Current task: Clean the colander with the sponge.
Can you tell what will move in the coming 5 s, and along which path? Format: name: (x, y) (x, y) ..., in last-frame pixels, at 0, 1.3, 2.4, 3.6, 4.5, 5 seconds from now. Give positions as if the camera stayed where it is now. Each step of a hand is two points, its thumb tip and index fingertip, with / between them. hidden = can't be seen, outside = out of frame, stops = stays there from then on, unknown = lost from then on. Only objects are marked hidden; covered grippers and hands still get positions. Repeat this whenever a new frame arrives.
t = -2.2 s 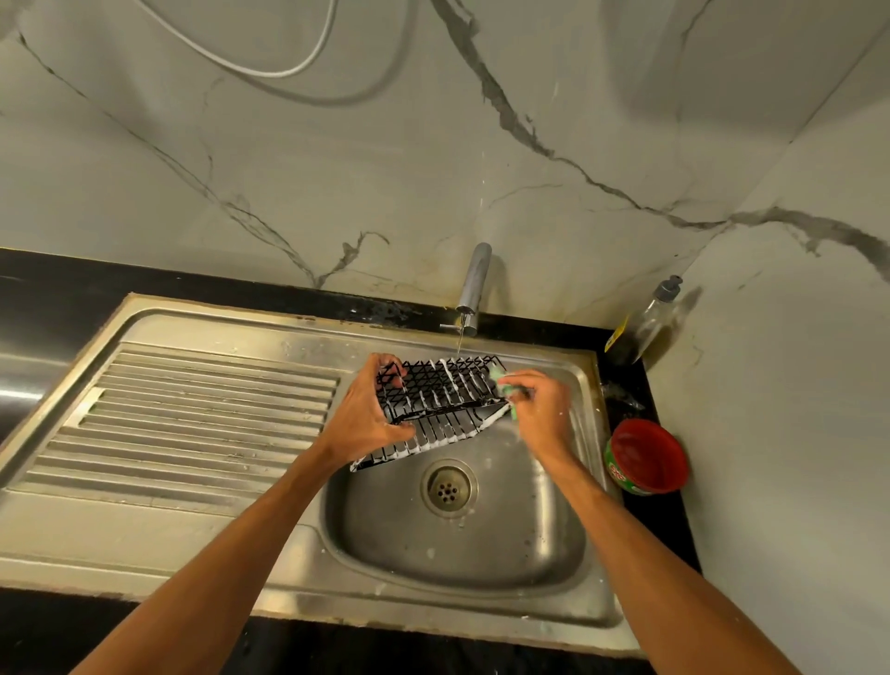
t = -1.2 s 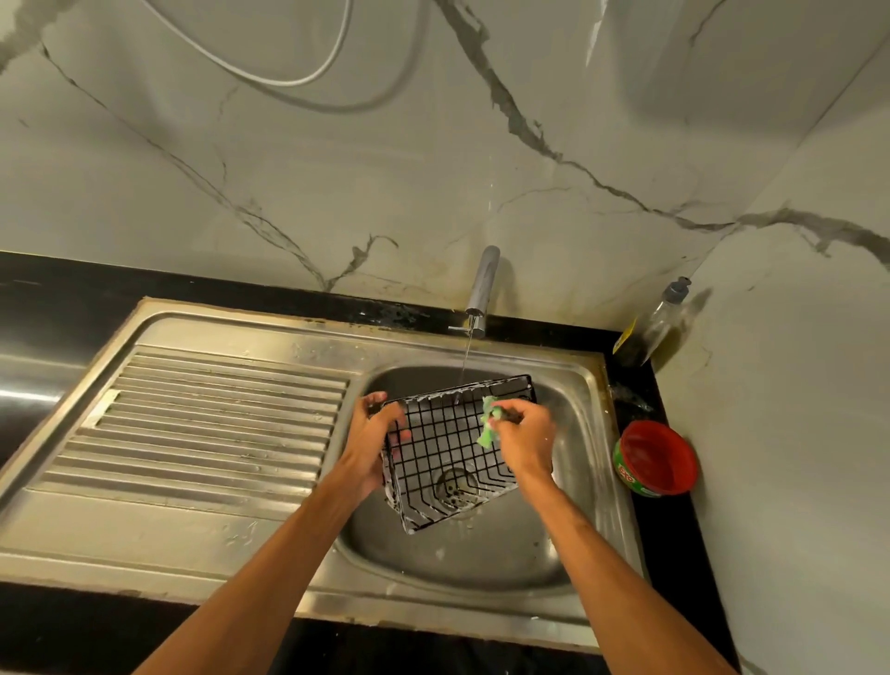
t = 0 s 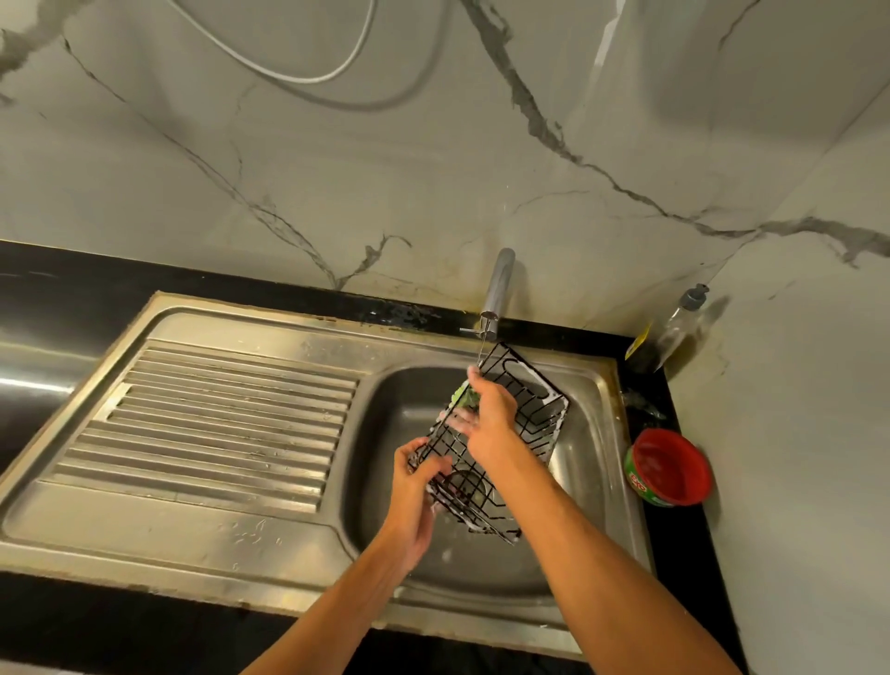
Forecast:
black wire basket colander: (491, 440) (485, 441) (517, 442) (497, 442) (437, 427) (447, 413)
green sponge: (466, 397) (505, 392) (472, 343) (510, 354) (470, 360) (471, 405)
left hand: (460, 467)/(437, 443) (478, 394)/(441, 375) (484, 384)/(479, 387) (462, 389)/(443, 393) (444, 346)/(412, 348) (442, 334)/(408, 340)
right hand: (460, 379)/(466, 386) (512, 391)/(520, 384) (468, 355)/(475, 341) (505, 360)/(516, 346) (474, 381)/(465, 372) (474, 424)/(471, 420)

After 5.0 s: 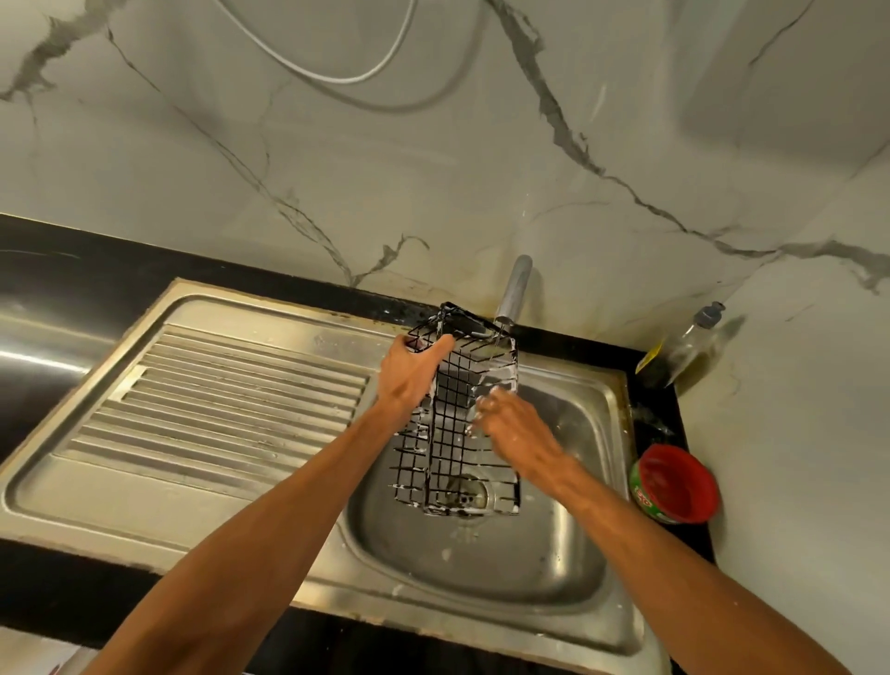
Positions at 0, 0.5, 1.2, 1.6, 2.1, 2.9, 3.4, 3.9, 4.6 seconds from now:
black wire basket colander: (456, 415) (460, 415) (458, 403) (481, 401) (502, 425) (475, 416) (438, 391) (439, 394) (487, 418)
green sponge: (480, 408) (473, 412) (495, 404) (467, 400) (448, 380) (456, 451) (507, 398) (511, 395) (520, 377)
left hand: (457, 335)/(422, 340) (452, 337)/(396, 334) (429, 335)/(398, 345) (419, 347)/(427, 352) (434, 353)/(444, 370) (412, 343)/(421, 363) (368, 343)/(373, 366) (337, 399)/(363, 412) (429, 411)/(430, 414)
right hand: (482, 427)/(479, 423) (476, 418)/(478, 420) (502, 409)/(490, 405) (481, 398)/(466, 394) (458, 383)/(448, 379) (469, 459)/(454, 453) (521, 418)/(514, 395) (516, 394)/(512, 388) (530, 402)/(520, 379)

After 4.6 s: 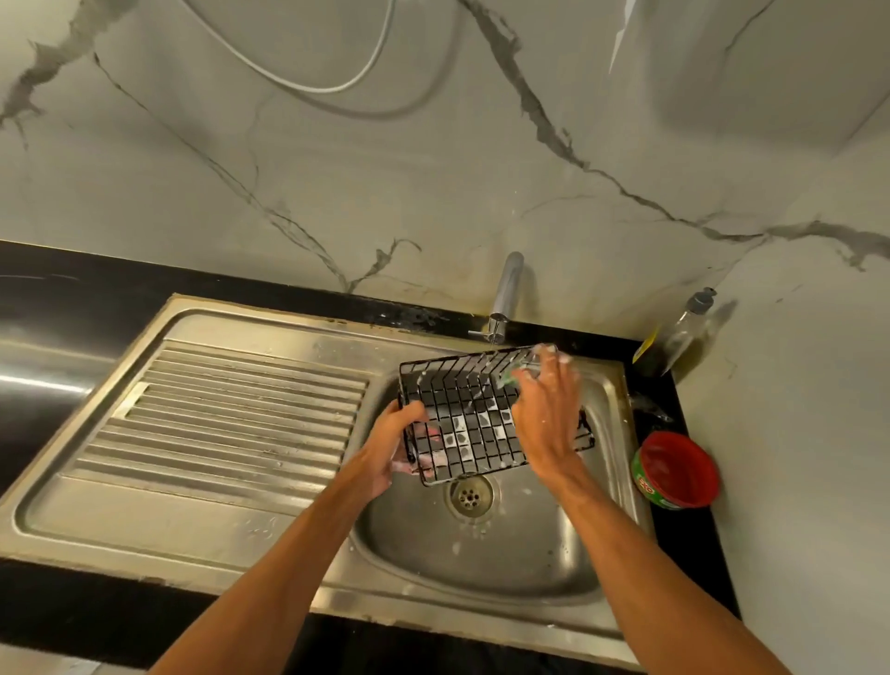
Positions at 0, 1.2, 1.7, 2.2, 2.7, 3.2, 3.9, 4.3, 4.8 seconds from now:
black wire basket colander: (487, 415) (524, 408) (515, 404) (502, 393) (497, 400) (484, 404) (437, 380) (445, 368) (461, 382)
green sponge: (517, 373) (465, 375) (464, 365) (505, 371) (502, 351) (510, 353) (483, 398) (497, 407) (469, 422)
left hand: (429, 411)/(430, 414) (468, 394)/(449, 400) (458, 404)/(432, 380) (445, 406)/(435, 380) (435, 411)/(429, 387) (412, 406)/(411, 381) (393, 335)/(371, 302) (394, 343)/(368, 306) (401, 367)/(383, 316)
right hand: (529, 397)/(517, 374) (466, 382)/(470, 373) (463, 378)/(471, 365) (502, 378)/(512, 371) (498, 361)/(510, 346) (514, 361)/(523, 346) (493, 394)/(483, 384) (503, 411)/(496, 411) (472, 427)/(465, 426)

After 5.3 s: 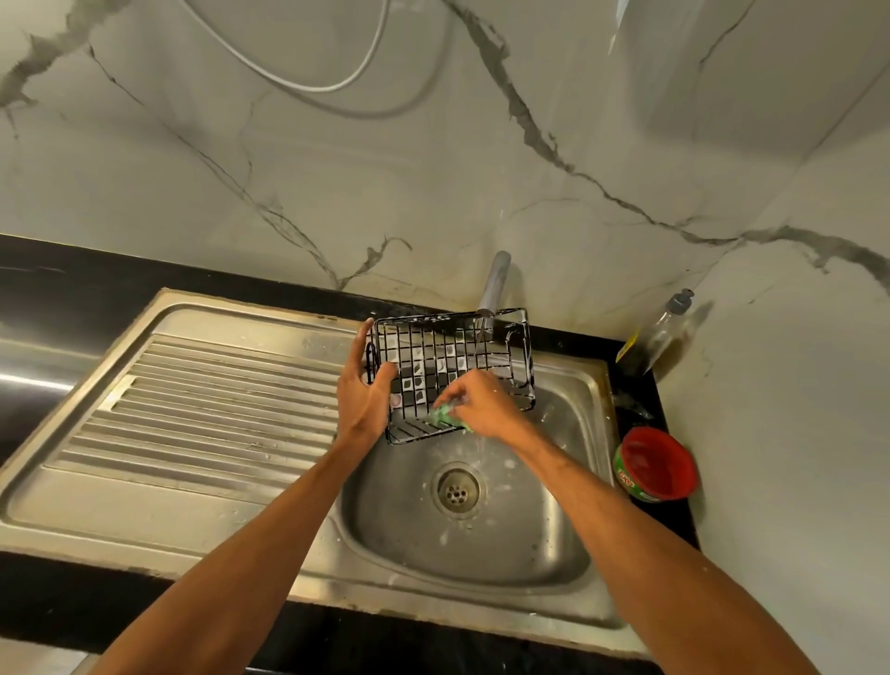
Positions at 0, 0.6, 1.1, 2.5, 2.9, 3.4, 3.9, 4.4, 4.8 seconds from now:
black wire basket colander: (448, 373) (448, 380) (437, 388) (477, 410) (454, 413) (460, 408) (468, 419) (449, 425) (445, 413)
green sponge: (446, 413) (485, 415) (486, 419) (484, 356) (498, 363) (527, 346) (478, 350) (466, 363) (464, 385)
left hand: (391, 363)/(370, 317) (388, 366)/(367, 325) (376, 377)/(353, 341) (469, 382)/(459, 390) (444, 377)/(433, 393) (435, 376)/(410, 406) (460, 377)/(457, 398) (458, 374)/(457, 381) (443, 363)/(441, 381)
right hand: (447, 413)/(436, 407) (497, 412)/(483, 410) (498, 421)/(483, 417) (493, 354)/(481, 343) (523, 381)/(505, 357) (533, 360)/(526, 336) (491, 349)/(479, 336) (483, 378)/(465, 358) (486, 395)/(467, 383)

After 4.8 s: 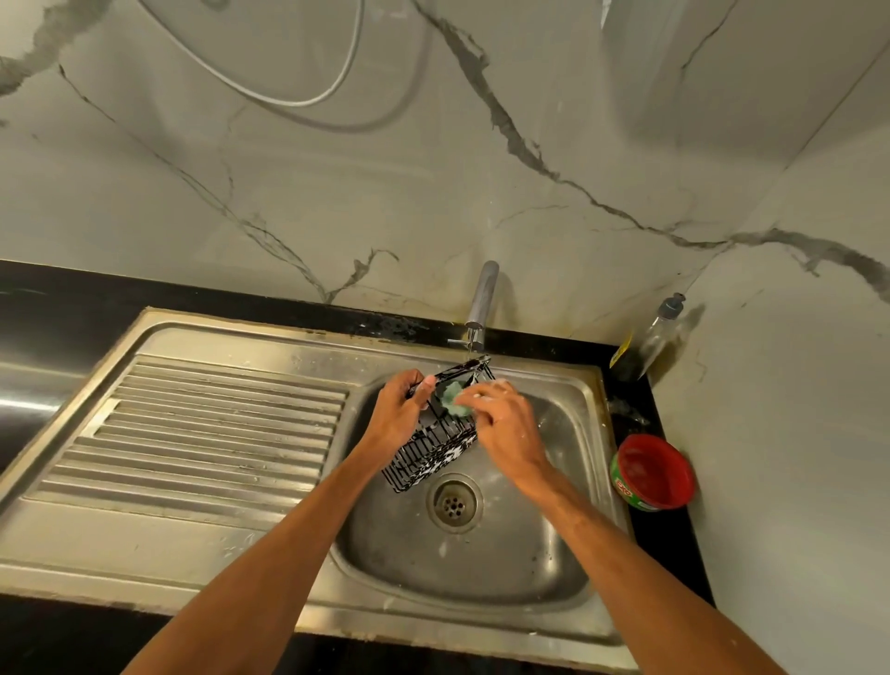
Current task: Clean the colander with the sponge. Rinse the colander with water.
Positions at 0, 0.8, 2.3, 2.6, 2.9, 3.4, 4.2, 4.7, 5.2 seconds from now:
black wire basket colander: (437, 429) (444, 424) (509, 446) (458, 418) (445, 403) (452, 404) (461, 405) (467, 401) (469, 392)
green sponge: (456, 398) (467, 378) (645, 478) stops
left hand: (432, 378)/(431, 396) (430, 374)/(430, 394) (488, 388)/(485, 407) (455, 353)/(451, 371) (443, 337)/(425, 354) (461, 332)/(458, 348) (445, 330)/(442, 352) (463, 323)/(462, 349) (448, 332)/(441, 350)
right hand: (478, 409)/(458, 397) (488, 388)/(473, 371) (564, 391)/(559, 366) (465, 350)/(458, 344) (450, 341)/(451, 355) (465, 338)/(466, 355) (473, 334)/(464, 336) (461, 338)/(453, 335) (456, 348)/(459, 364)

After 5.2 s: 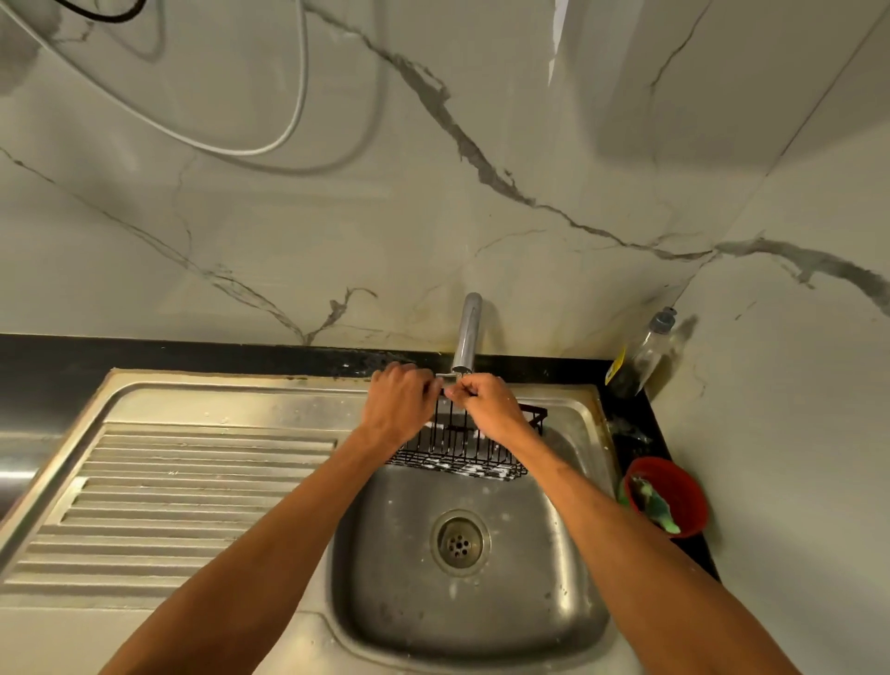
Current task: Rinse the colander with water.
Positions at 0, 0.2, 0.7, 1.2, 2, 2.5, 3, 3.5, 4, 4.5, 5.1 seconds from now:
black wire basket colander: (463, 436) (454, 433) (441, 441) (435, 449) (432, 465) (446, 444) (454, 447) (432, 446) (433, 437) (431, 429) (431, 448)
left hand: (435, 373)/(430, 392) (437, 376)/(419, 405) (414, 375)/(394, 408) (438, 390)/(440, 417) (408, 393)/(411, 430) (394, 383)/(404, 416) (461, 418)/(409, 390) (437, 438)/(396, 398) (447, 453)/(408, 393) (446, 442)/(404, 381) (416, 444)/(386, 410)
right hand: (445, 389)/(450, 406) (453, 388)/(459, 405) (481, 395)/(489, 414) (471, 374)/(472, 383) (463, 384)/(456, 366) (495, 394)/(496, 402) (488, 385)/(503, 381) (452, 395)/(472, 360) (464, 371)/(456, 355) (428, 384)/(420, 353) (464, 391)/(468, 359)

